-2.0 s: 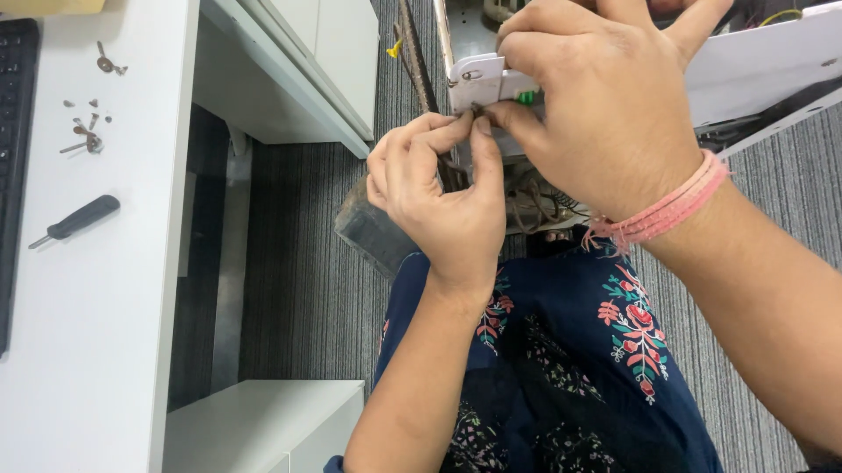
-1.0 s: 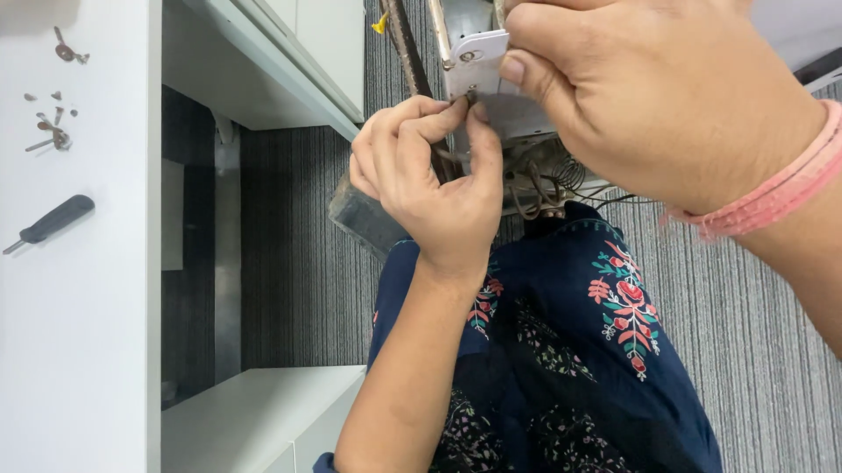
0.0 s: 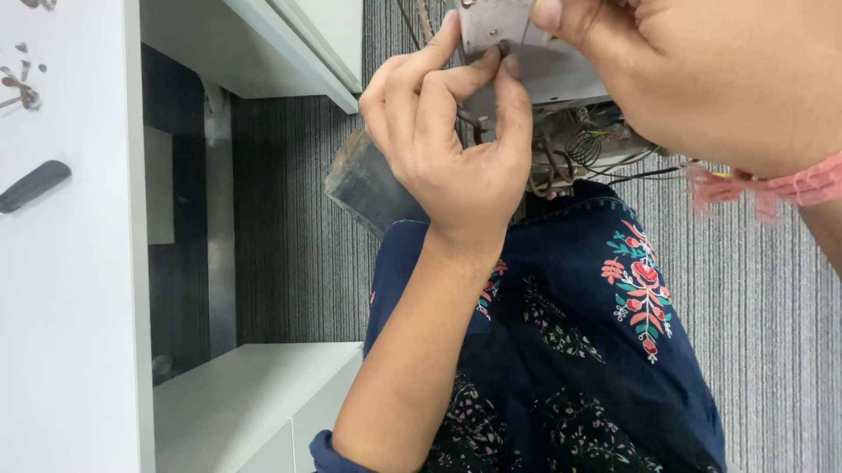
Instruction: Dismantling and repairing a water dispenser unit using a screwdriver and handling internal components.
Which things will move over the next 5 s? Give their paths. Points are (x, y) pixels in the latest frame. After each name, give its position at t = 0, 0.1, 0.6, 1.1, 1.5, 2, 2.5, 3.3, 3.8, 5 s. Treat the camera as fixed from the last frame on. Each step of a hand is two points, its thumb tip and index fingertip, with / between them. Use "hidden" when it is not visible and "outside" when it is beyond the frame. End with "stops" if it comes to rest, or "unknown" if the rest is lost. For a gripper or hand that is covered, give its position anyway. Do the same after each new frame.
small metal screw: (504, 49) (506, 51) (504, 43) (502, 34) (492, 36) (497, 33) (492, 45) (489, 47) (487, 45) hidden
left hand: (510, 68)/(491, 63) (515, 70)/(494, 62) (513, 65)/(493, 63) (511, 57)/(494, 52) (500, 52)/(477, 51) (493, 48)/(478, 35) (491, 64)/(477, 49) (498, 63)/(479, 57) (495, 56)/(471, 49) (498, 37)/(478, 43)
right hand: (559, 8)/(563, 21) (557, 7)/(561, 22) (571, 12)/(577, 38) (562, 7)/(567, 24) (563, 9)/(569, 17) (541, 24)/(565, 21) (538, 25)/(558, 21) (539, 32)/(561, 30) (539, 37)/(561, 30) (550, 12)/(551, 3)

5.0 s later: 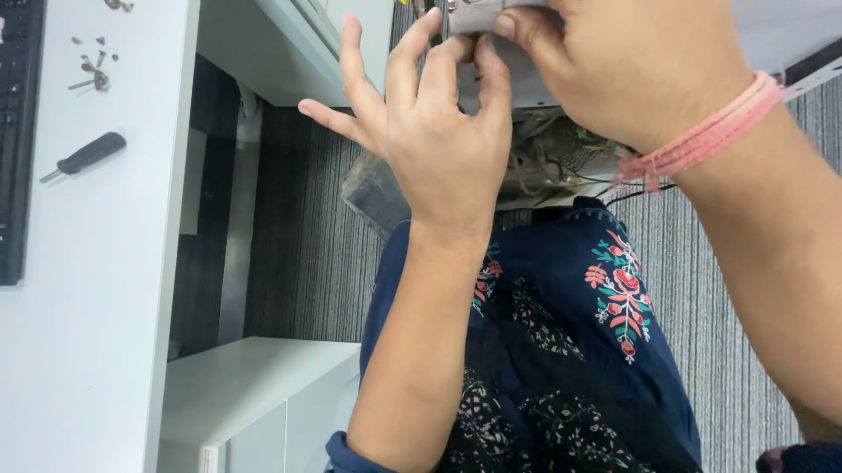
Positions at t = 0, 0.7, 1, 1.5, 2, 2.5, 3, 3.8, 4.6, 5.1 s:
left hand: (491, 46)/(474, 52) (487, 40)/(462, 38) (482, 38)/(463, 54) (486, 38)/(466, 46) (478, 40)/(467, 51) (476, 45)/(466, 66) (458, 61)/(445, 51) (487, 83)/(480, 53) (488, 64)/(492, 42) (426, 23)/outside
right hand: (534, 27)/(537, 19) (520, 13)/(540, 10) (521, 10)/(535, 8) (520, 14)/(531, 11) (519, 16)/(524, 12) (514, 28)/(521, 16) (513, 24)/(521, 10) (493, 101)/(509, 68) (502, 72)/(524, 64) (465, 81)/(479, 73)

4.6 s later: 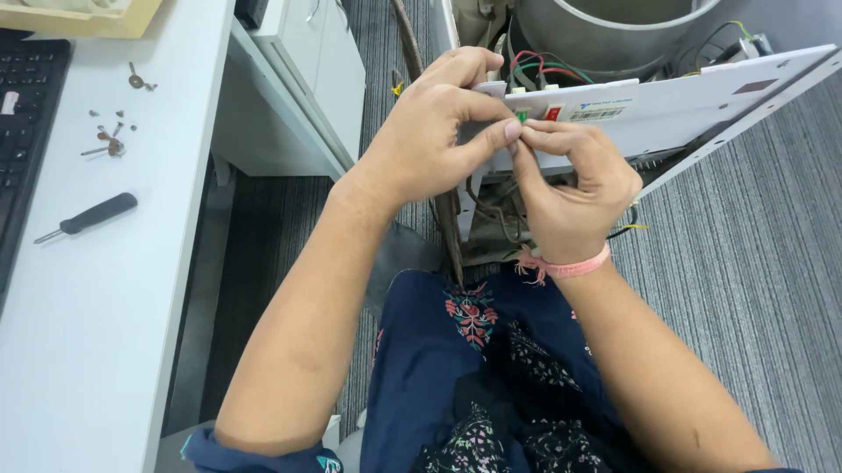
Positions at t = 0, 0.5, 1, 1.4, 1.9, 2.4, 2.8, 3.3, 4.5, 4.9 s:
small metal screw: hidden (477, 135) (481, 123) hidden hidden hidden hidden hidden (505, 185) (501, 156)
left hand: (510, 132)/(509, 118) (461, 103)/(489, 35) (462, 106)/(495, 72) (475, 97)/(514, 57) (489, 97)/(522, 39) (491, 93)/(519, 80) (502, 105)/(516, 83) (501, 103)/(514, 82) (497, 83)/(518, 82) (502, 88)/(522, 90)
right hand: (516, 138)/(534, 133) (481, 145)/(493, 139) (478, 129)/(491, 126) (483, 121)/(492, 129) (485, 120)/(495, 135) (480, 118)/(491, 132) (491, 115)/(492, 114) (492, 123)/(503, 132) (504, 188)/(517, 191) (496, 161)/(513, 161)

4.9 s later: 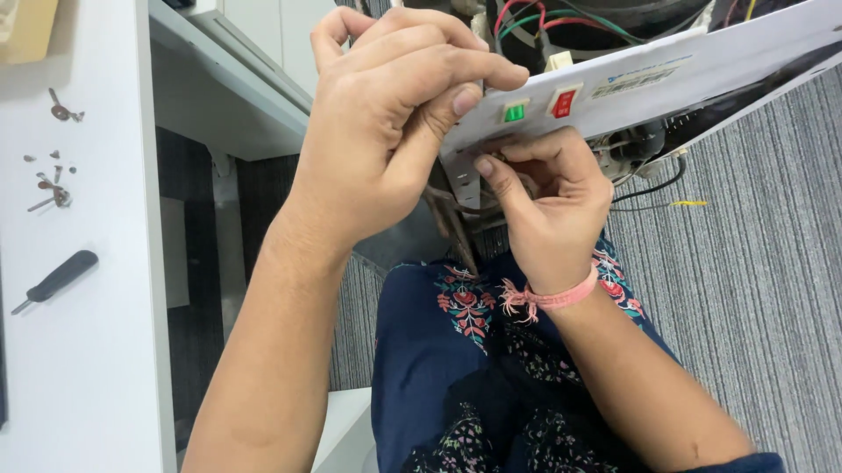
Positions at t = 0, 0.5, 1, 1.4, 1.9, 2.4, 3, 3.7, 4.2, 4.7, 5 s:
small metal screw: (491, 154) (480, 159) (496, 198) (505, 195) (547, 108) (539, 96) (548, 103) (645, 115) (550, 216) (539, 203) (555, 216)
left hand: (466, 90)/(498, 87) (463, 88)/(492, 76) (438, 89)/(479, 11) (451, 102)/(489, 28) (447, 87)/(486, 50) (454, 72)/(472, 64) (462, 130)/(440, 112) (450, 128)/(439, 114) unknown
right hand: (485, 161)/(508, 158) (479, 168)/(500, 160) (495, 205)/(511, 201) (505, 204)/(520, 200) (526, 116)/(583, 113) (525, 111)/(570, 92) (532, 118)/(579, 96) (588, 168)/(635, 155) (553, 224)/(566, 219) (547, 209)/(535, 197) (567, 228)/(564, 214)

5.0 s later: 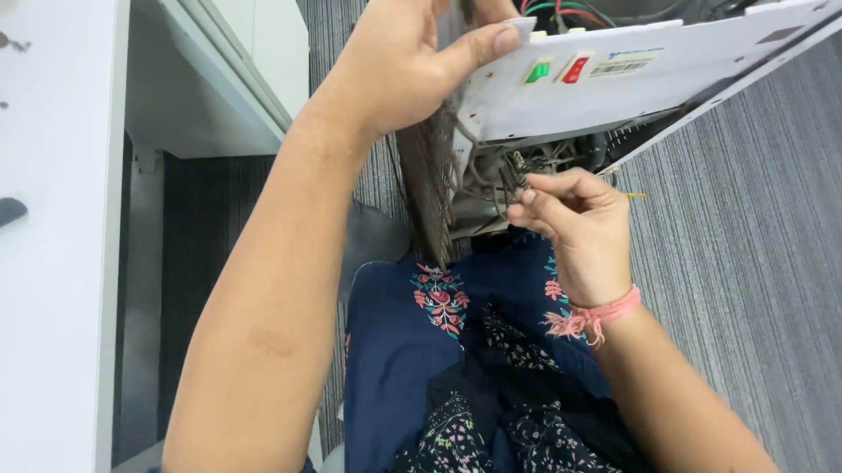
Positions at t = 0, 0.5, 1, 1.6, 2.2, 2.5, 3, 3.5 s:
small metal screw: (525, 185) (519, 213) (513, 202) (470, 126) (465, 104) (464, 102) (460, 105) (457, 107)
left hand: (509, 45)/(500, 28) (484, 32)/(469, 34) (478, 21)/(463, 16) (494, 19)/(480, 14) (482, 21)/(468, 6) (477, 26)/(463, 13) stops
right hand: (535, 196)/(533, 183) (535, 218)/(527, 197) (519, 207)/(510, 196) (471, 134)/(478, 125) (464, 113)/(487, 121) (461, 109)/(484, 121) (458, 110)/(473, 115) (458, 116)/(472, 117)

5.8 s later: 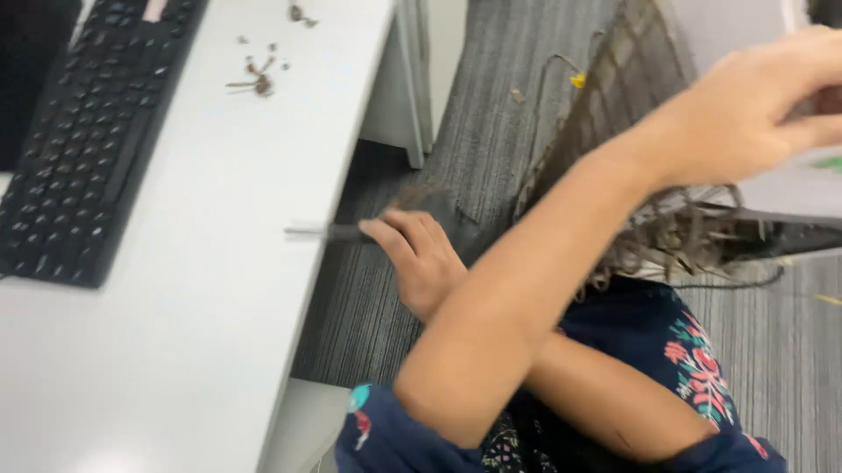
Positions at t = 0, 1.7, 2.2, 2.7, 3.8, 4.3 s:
black-handled screwdriver: (342, 233) (803, 241) (808, 236) (800, 238) (762, 233) (768, 236)
small metal screw: hidden (706, 160) (716, 160) (704, 155) (681, 154) (694, 150)
left hand: outside (781, 95)/(755, 86) (791, 99)/(777, 74) (799, 95)/(780, 79) (803, 96)/(774, 92) (808, 92)/(762, 85)
right hand: (394, 263)/(369, 232) (704, 261)/(716, 235) (705, 252)/(706, 222) (720, 242)/(695, 228) (700, 219)/(672, 220) (699, 208)/(658, 209)

